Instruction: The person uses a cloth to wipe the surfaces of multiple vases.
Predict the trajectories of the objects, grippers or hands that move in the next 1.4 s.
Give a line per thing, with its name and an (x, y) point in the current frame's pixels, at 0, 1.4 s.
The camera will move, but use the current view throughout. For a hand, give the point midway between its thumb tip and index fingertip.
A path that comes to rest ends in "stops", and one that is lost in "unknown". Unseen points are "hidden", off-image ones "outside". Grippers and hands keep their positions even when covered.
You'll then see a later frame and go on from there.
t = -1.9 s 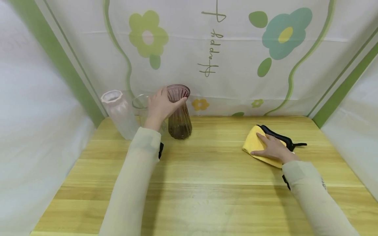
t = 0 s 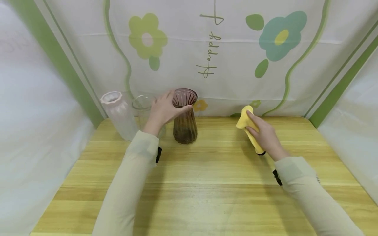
purple-brown ribbed glass vase: (185, 119) (202, 125)
yellow and black cleaning cloth: (250, 128) (222, 121)
left hand: (182, 96) (202, 104)
right hand: (248, 120) (220, 116)

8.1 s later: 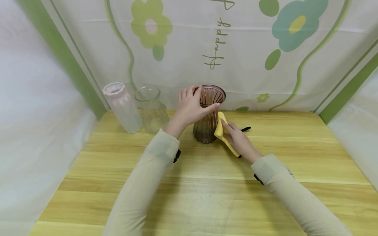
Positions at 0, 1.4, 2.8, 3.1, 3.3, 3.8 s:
yellow and black cleaning cloth: (225, 134) (227, 137) (223, 129) (225, 136) (225, 134) (223, 122)
right hand: (223, 127) (222, 130) (221, 121) (222, 130) (222, 128) (223, 112)

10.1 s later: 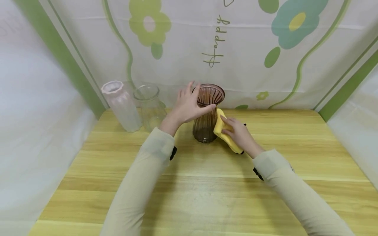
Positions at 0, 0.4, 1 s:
yellow and black cleaning cloth: (225, 132) (225, 133) (222, 121)
right hand: (222, 123) (222, 124) (222, 109)

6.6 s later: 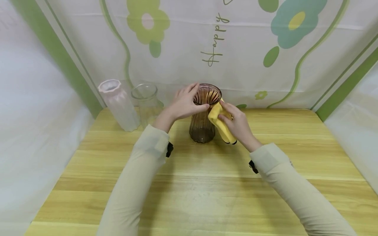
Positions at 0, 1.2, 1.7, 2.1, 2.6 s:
yellow and black cleaning cloth: (220, 121) (221, 125) (220, 124) (223, 134) (223, 124)
right hand: (220, 109) (220, 116) (219, 113) (219, 126) (221, 114)

